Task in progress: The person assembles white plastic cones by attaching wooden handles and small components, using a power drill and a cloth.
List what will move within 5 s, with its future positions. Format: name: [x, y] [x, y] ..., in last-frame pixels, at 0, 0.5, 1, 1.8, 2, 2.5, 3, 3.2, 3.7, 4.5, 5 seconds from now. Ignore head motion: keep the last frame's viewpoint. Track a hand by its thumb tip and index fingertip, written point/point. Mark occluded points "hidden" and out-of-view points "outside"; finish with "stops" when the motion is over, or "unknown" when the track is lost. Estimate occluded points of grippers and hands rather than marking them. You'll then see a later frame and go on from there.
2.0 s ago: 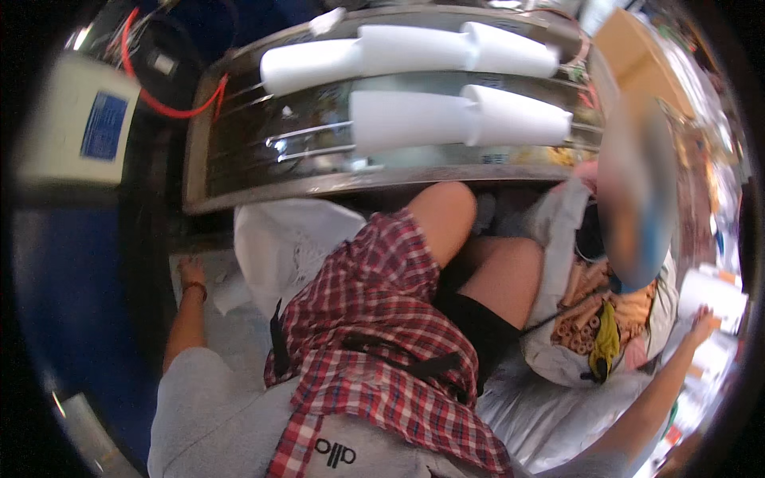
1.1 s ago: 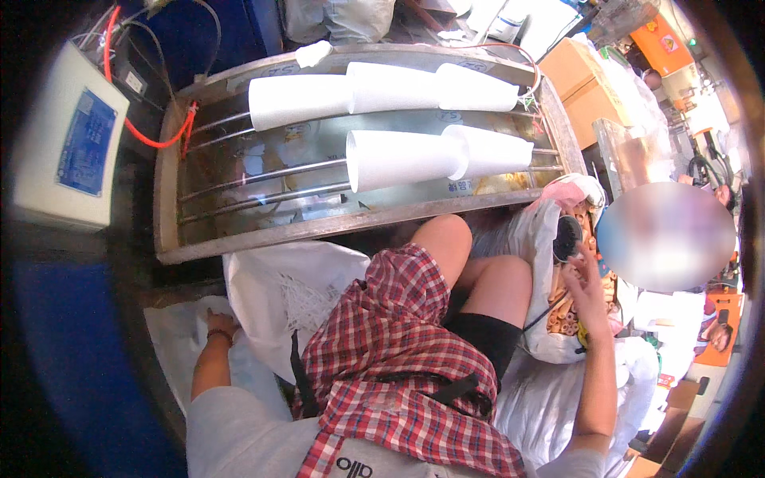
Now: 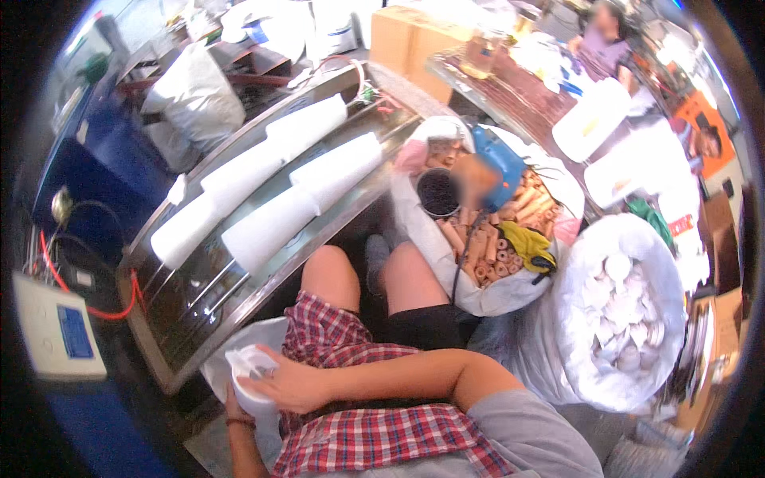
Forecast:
white plastic jug: [253, 380] [242, 367] [206, 285] [200, 294] stops
white plastic jug: [307, 124] [307, 124] [307, 124] [307, 124] [311, 126] [262, 156] [217, 144] [203, 171] [191, 247] [195, 267] [208, 273]
yellow and black cloth: [527, 246] [527, 246] [525, 242] [528, 243] [534, 254] [531, 251] [539, 244] [552, 247] [197, 203] [178, 245] [227, 221]
left hand: [223, 379]/[242, 369] [185, 364]/[206, 351] [163, 301]/[179, 300] [292, 155]/[278, 142] [355, 133]/[354, 112] [304, 172]/[300, 159] [228, 111]/[203, 116] [173, 139]/[165, 158] [214, 253]/[197, 263] [199, 290]/[193, 277] [217, 307]/[187, 299]
right hand: [280, 406]/[242, 379] [314, 381]/[288, 359] [530, 255]/[545, 235] [526, 258]/[537, 250] [530, 271]/[536, 265] [527, 266]/[534, 262] [548, 261]/[551, 254] [568, 245]/[567, 236] [226, 171]/[227, 170] [214, 248]/[200, 222] [214, 208]/[226, 201]

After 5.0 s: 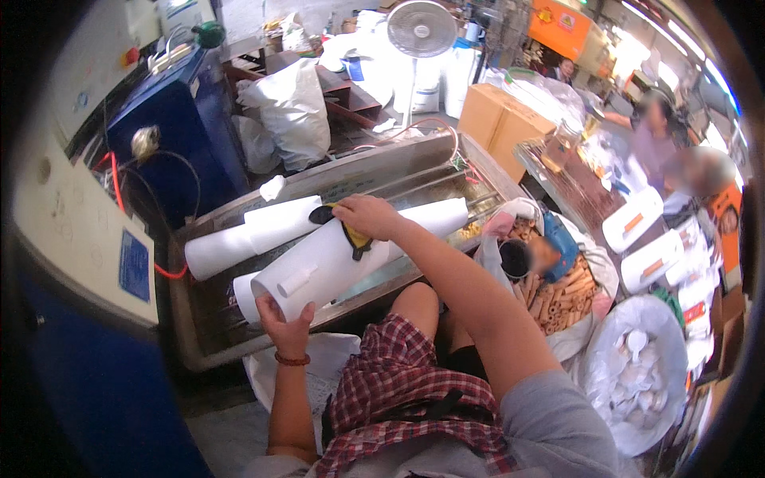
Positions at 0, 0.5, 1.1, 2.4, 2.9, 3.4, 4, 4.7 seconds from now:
white plastic jug: [320, 270] [335, 274] [373, 304] [425, 347] [432, 350] [445, 356] [453, 349] [396, 232]
yellow and black cloth: [350, 231] [358, 262] [556, 288] [561, 316] stops
wooden handle: hidden hidden hidden [416, 314] [409, 320] [416, 330] [411, 324] [361, 274]
left hand: [311, 304]/[275, 289] [317, 299]/[286, 284] [286, 299]/[305, 288] [395, 344]/[371, 293] [407, 352]/[383, 300] [411, 363]/[392, 304] [410, 337]/[409, 315] [369, 268]/[369, 264]
right hand: [331, 216]/[336, 214] [338, 245]/[340, 237] [560, 309]/[566, 292] [421, 326]/[421, 304] [423, 326]/[414, 310] [411, 342]/[409, 338] [617, 336]/[622, 326] [621, 356]/[640, 340]

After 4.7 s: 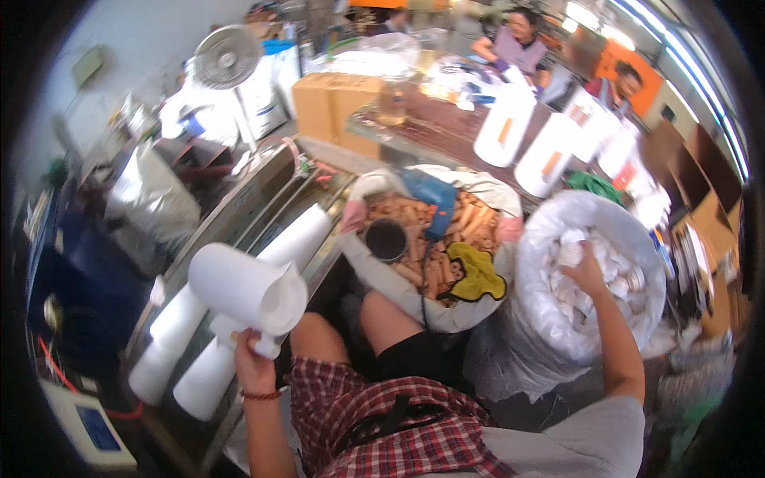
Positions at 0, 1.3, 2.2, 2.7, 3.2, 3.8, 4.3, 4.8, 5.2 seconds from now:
white plastic jug: [245, 288] [210, 336] [185, 351] [181, 353] [196, 354] [185, 370] [194, 366] [175, 367] [182, 367]
wooden handle: [243, 339] [237, 375] [221, 386] [217, 387] [227, 389] [220, 400] [227, 400] [214, 399] [219, 400]
white plastic lid: [571, 252] [290, 299] [277, 296] [263, 306] [272, 310] [271, 306] [265, 319] [253, 314] [251, 323]
left hand: [245, 331]/[244, 327] [256, 347]/[262, 338] [241, 354]/[246, 344] [235, 356]/[237, 345] [246, 359]/[253, 350] [237, 365]/[246, 358] [243, 367]/[250, 358] [229, 366]/[233, 357] [234, 367]/[237, 357]
right hand: [558, 268]/[573, 240] [305, 324]/[295, 295] [306, 343]/[300, 317] [280, 336]/[267, 275] [297, 316]/[264, 324] [289, 342]/[251, 285] [292, 324]/[252, 315] [285, 352]/[260, 287] [292, 362]/[260, 372]

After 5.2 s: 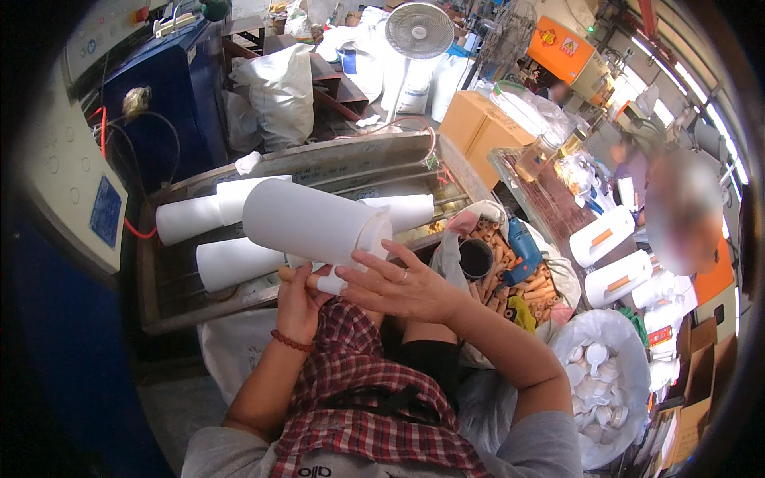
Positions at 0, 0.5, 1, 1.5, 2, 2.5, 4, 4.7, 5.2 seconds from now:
white plastic jug: [316, 223] [324, 225] [341, 192] [382, 353] [389, 343] stops
blue power drill: [522, 247] [522, 247] [522, 247] [522, 247] [526, 247] [557, 280] [486, 318] stops
wooden handle: [299, 277] [304, 281] [304, 260] [360, 309] [377, 309] stops
white plastic lid: [377, 239] [385, 249] [411, 258] hidden hidden hidden hidden hidden hidden
left hand: [306, 266]/[312, 260] [314, 267]/[320, 264] [324, 248]/[309, 237] [373, 314]/[374, 316] [464, 265]/[463, 259] [470, 264]/[472, 259] [403, 247]/[404, 250] stops
right hand: [381, 293]/[352, 281] [403, 262]/[408, 230] [391, 277]/[372, 303] [526, 285]/[519, 286] [530, 259]/[516, 258] [551, 314]/[539, 307] [501, 342]/[485, 337] stops

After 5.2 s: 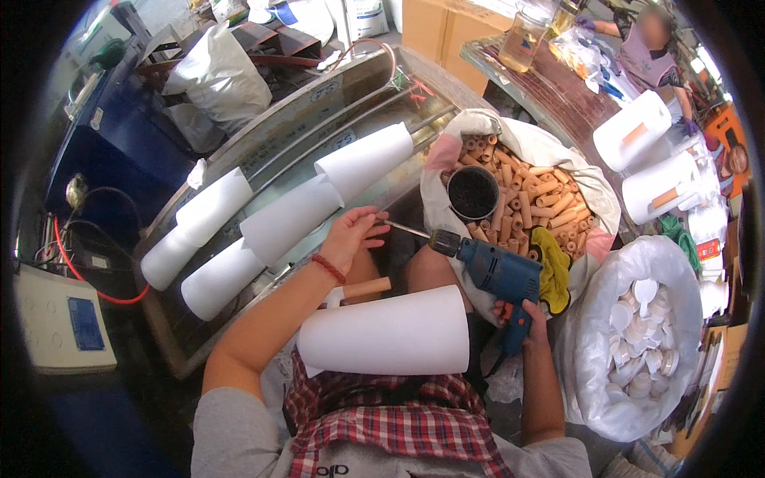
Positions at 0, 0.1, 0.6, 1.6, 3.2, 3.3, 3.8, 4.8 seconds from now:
white plastic jug: [385, 333] [385, 333] [388, 362] [344, 333] [379, 356] [377, 357] [375, 385] [374, 338]
blue power drill: [500, 272] [499, 273] [495, 278] [491, 287] [488, 295] [488, 296] [557, 228] [553, 187]
wooden handle: [366, 288] [366, 288] [358, 313] [321, 281] [335, 304] [333, 303] [337, 343] [535, 210]
small black screw: [381, 220] [379, 219] [361, 251] [350, 281] hidden hidden hidden hidden
left hand: [371, 215]/[377, 210] [368, 218]/[369, 210] [356, 334]/[349, 316] [323, 288]/[324, 278] [341, 318]/[342, 292] [343, 319]/[342, 293] [349, 349]/[322, 341] [279, 340]/[284, 255]
right hand: [527, 300]/[506, 294] [527, 299]/[506, 293] [530, 297]/[506, 297] [530, 305]/[504, 303] [523, 321]/[503, 304] [524, 321]/[504, 304] [574, 264]/[552, 258] [315, 359]/[310, 338]

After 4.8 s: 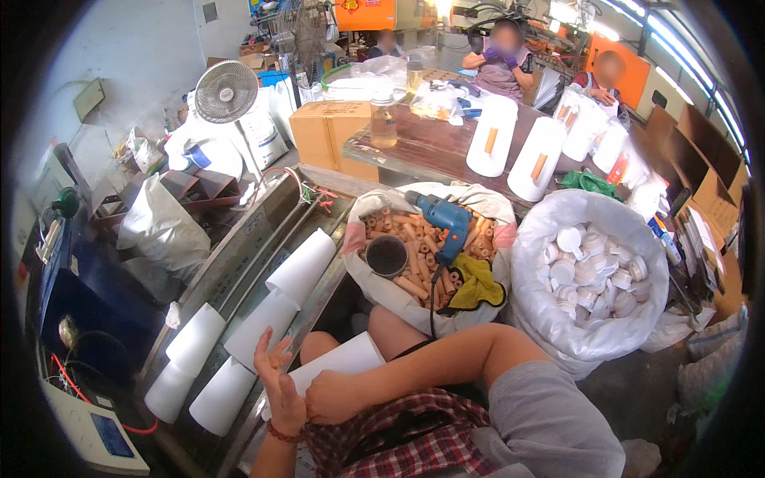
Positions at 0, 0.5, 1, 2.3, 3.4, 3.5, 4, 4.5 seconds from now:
white plastic jug: [338, 364] [426, 150] [496, 138] hidden [492, 113] stops
white plastic jug: hidden hidden hidden outside [278, 470] [286, 458] [286, 461] [220, 279]
wooden handle: [415, 238] [451, 165] [486, 138] hidden hidden hidden hidden hidden
left hand: [275, 381]/[261, 335] [279, 364]/[282, 359] [335, 342]/[327, 328] outside outside/[260, 474] [250, 474]/[273, 466] [252, 473]/[269, 457] [182, 300]/[199, 301]
right hand: [316, 418]/[307, 406] [440, 159]/[438, 170] [479, 140]/[487, 148] [426, 284]/[411, 269] outside/[269, 470] [314, 473]/[274, 458] [322, 465]/[288, 451] [471, 284]/[478, 263]

